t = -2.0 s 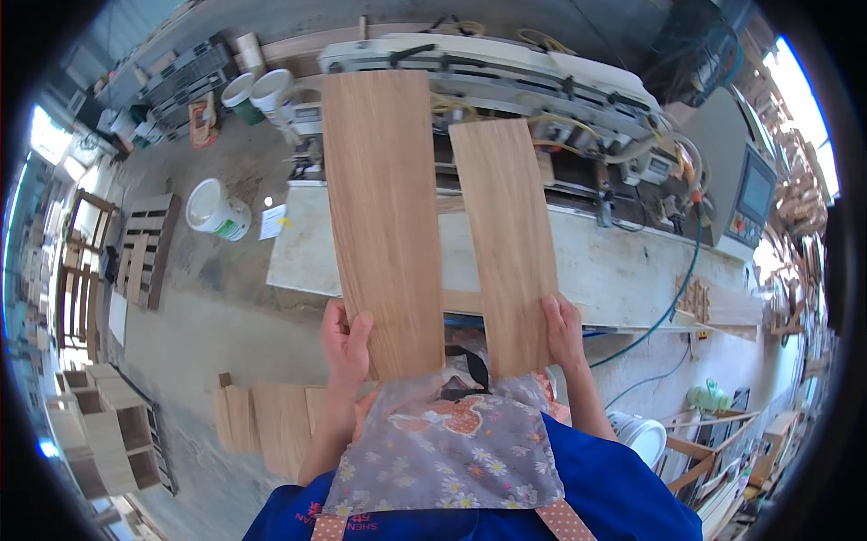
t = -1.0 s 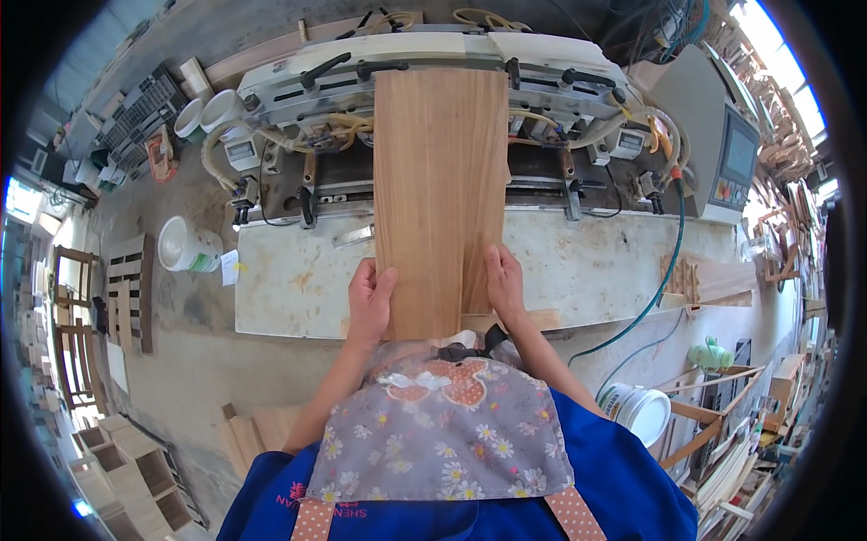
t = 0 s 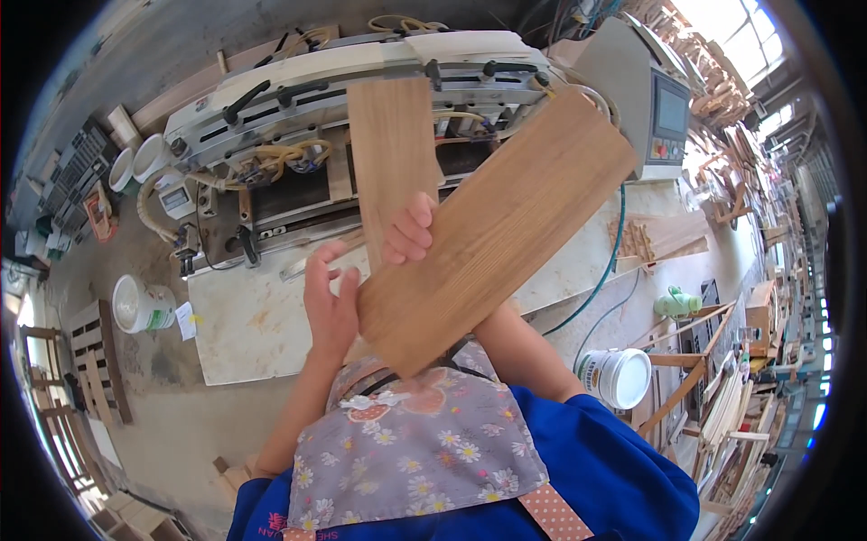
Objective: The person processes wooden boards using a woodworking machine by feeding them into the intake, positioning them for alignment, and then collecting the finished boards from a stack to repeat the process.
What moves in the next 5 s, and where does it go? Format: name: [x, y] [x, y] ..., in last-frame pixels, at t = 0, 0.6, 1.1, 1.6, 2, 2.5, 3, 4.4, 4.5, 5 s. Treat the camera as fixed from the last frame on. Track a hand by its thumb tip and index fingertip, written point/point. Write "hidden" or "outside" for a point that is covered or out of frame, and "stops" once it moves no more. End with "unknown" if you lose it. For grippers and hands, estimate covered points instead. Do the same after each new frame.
wide brown wooden board: [499, 227] [512, 250] [520, 240] [521, 198] [479, 189] [497, 196] [493, 197] [445, 194] stops
wide wooden board with one pale face: [396, 162] [394, 181] [337, 189] [243, 236] [268, 216] [303, 195] [336, 205] [282, 218] [279, 219] [275, 222]
left hand: [352, 265]/[341, 247] [379, 233]/[383, 230] [309, 238]/[328, 236] [267, 252]/[308, 272] [263, 244]/[294, 246] [290, 252]/[291, 270] [320, 254]/[319, 270] [262, 264]/[274, 256] stops
right hand: [458, 195]/[427, 218] [492, 194]/[481, 225] [494, 207]/[481, 229] [495, 200]/[471, 223] [485, 188]/[455, 216] [487, 206]/[454, 236] [482, 214]/[454, 242] [493, 178]/[469, 184] stops

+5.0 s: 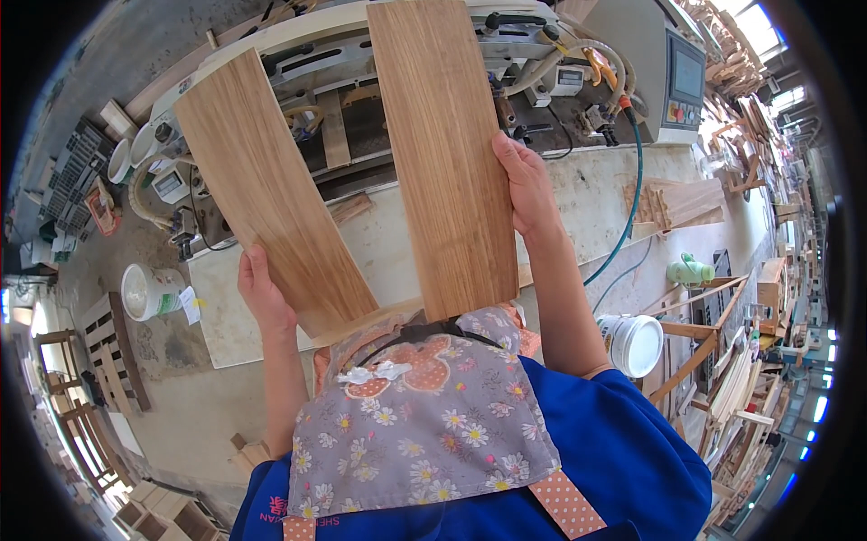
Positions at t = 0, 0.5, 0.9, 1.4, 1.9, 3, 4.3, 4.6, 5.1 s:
wide brown wooden board: [444, 156] [542, 162] [541, 177] [538, 188] [506, 278] [669, 157] outside outside outside
wide wooden board with one pale face: [268, 197] [273, 191] [287, 188] [286, 191] [416, 105] stops
short narrow wood strip: [427, 130] [427, 130] [427, 130] [427, 130] hidden [413, 127] [440, 215] stops
left hand: [252, 247]/[264, 235] [263, 249]/[274, 251] [271, 243]/[281, 243] [267, 242]/[247, 240] [449, 234]/[489, 163] [427, 142]/[395, 131] outside outside outside
right hand: [501, 132]/[474, 140] [508, 138]/[473, 147] [539, 157]/[497, 160] [584, 192]/[496, 199] [546, 271]/[470, 294] [672, 190]/[661, 173] outside outside [619, 113]/[628, 101]

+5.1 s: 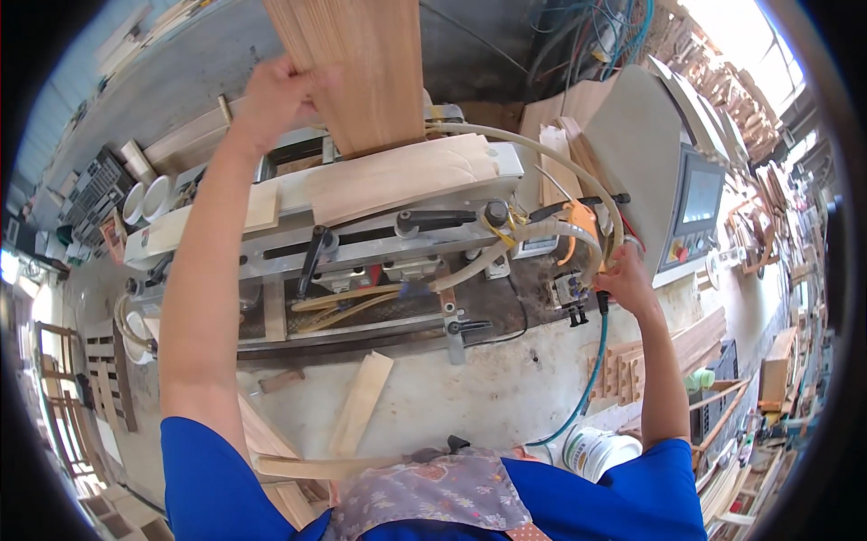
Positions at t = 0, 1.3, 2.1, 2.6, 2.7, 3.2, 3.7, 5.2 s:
wide brown wooden board: [359, 68] [341, 64] [350, 56] [371, 61] [367, 63] [399, 88] [406, 87] [419, 79]
orange air blow gun: [580, 227] [449, 111] [574, 237] stops
left hand: [336, 69]/[330, 70] outside outside outside [333, 0]/[319, 2] [377, 123]/[373, 120] [380, 119]/[380, 116] [375, 203]/[347, 169]
right hand: [599, 279]/[615, 259] [468, 132]/[474, 121] [588, 228]/[601, 233] [430, 61]/[436, 33] [394, 50]/[397, 33] [417, 136]/[424, 128] [421, 135]/[438, 135] [461, 13]/[433, 32]

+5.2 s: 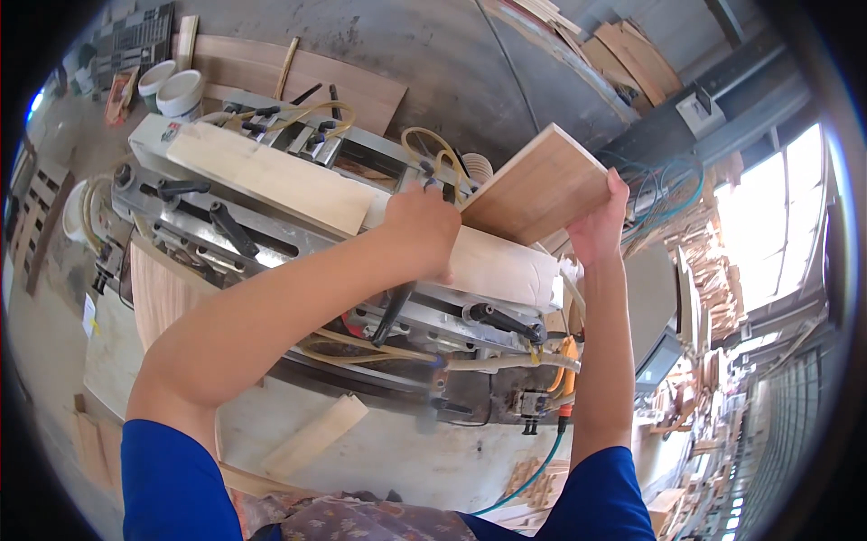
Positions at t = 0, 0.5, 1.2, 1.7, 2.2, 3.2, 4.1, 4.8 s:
wide brown wooden board: [539, 187] [541, 186] [538, 194] [537, 192] [538, 185] [522, 199] [516, 189] [532, 188]
pale pinkish plank with chipped end: [481, 261] [474, 254] [525, 334] [453, 409] [401, 430] [401, 449] [383, 456] [547, 62]
left hand: [444, 270]/[433, 221] [451, 240]/[458, 215] [531, 410]/[546, 384] [410, 430]/[415, 401] [369, 423]/[359, 415] [366, 440]/[380, 409] [338, 462]/[338, 432] outside
right hand: [613, 169]/[572, 157] [613, 164]/[572, 157] [626, 174]/[591, 162] [608, 187]/[580, 173] [526, 224]/[528, 215] [504, 223]/[505, 215] [494, 216]/[498, 208] [503, 222]/[504, 217]

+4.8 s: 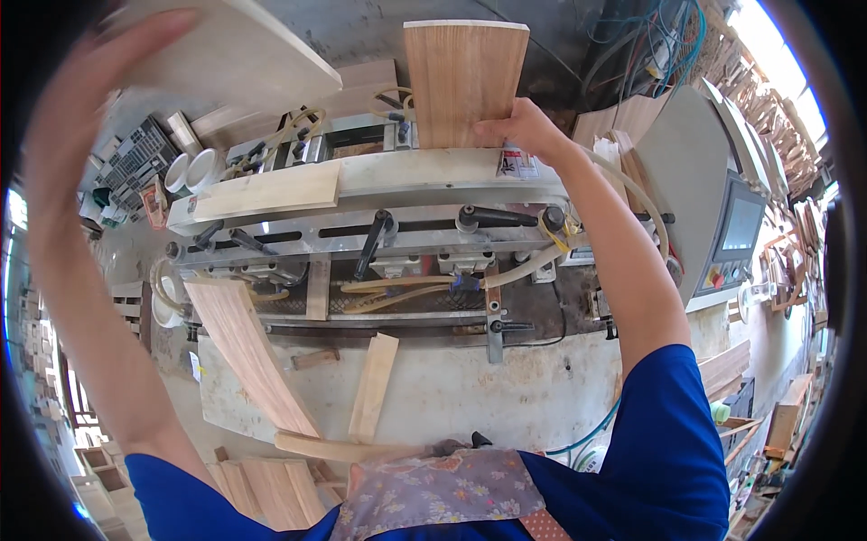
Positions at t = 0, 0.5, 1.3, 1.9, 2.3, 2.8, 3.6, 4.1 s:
wide wooden board with one pale face: [248, 354] [248, 354] [248, 354] [248, 354] [248, 354] [248, 354] [254, 372] [95, 205]
pale pinkish plank with chipped end: [230, 51] [380, 121] [390, 134] stops
left hand: [182, 34]/outside [390, 116]/[393, 104] [406, 143]/[403, 135] [396, 142]/[396, 130] [404, 146]/[410, 133] [255, 145]/[252, 108] [244, 389]/[255, 378] [80, 299]/[107, 281]
right hand: [474, 129]/[480, 124] [471, 130]/[472, 124] [600, 111]/[590, 102] [621, 325]/[618, 333] [623, 332]/[621, 341] [663, 350]/[654, 343] [303, 405]/[263, 386] [121, 273]/[124, 249]

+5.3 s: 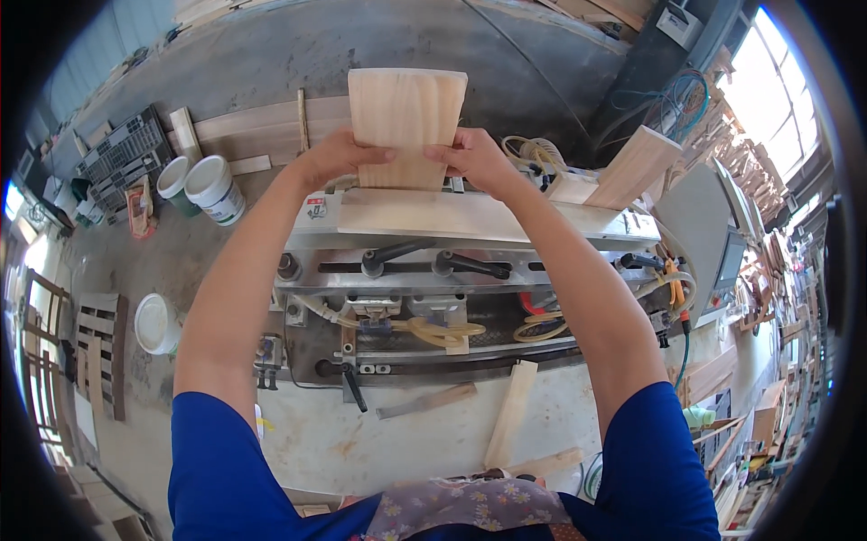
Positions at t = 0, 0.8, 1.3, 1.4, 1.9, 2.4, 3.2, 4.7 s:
wide wooden board with one pale face: [405, 128] [400, 127] [398, 125] [393, 124] [402, 128] [403, 128] [395, 128] [365, 121]
pale cream plank: [433, 215] [433, 215] [434, 215] [438, 208] [559, 120] [467, 165] [460, 174] [428, 169]
left hand: [397, 151]/[398, 140] [392, 163]/[391, 136] [388, 165]/[388, 138] [382, 163]/[385, 137] [389, 162]/[390, 139] [393, 164]/[394, 139] [378, 132]/[372, 100] [257, 373]/[254, 367]
right hand: [425, 152]/[429, 152] [421, 152]/[427, 156] [526, 247]/[526, 207] [540, 236]/[536, 190] [603, 43]/[606, 32] [465, 165]/[465, 150] [437, 173]/[441, 140] [411, 167]/[407, 138]

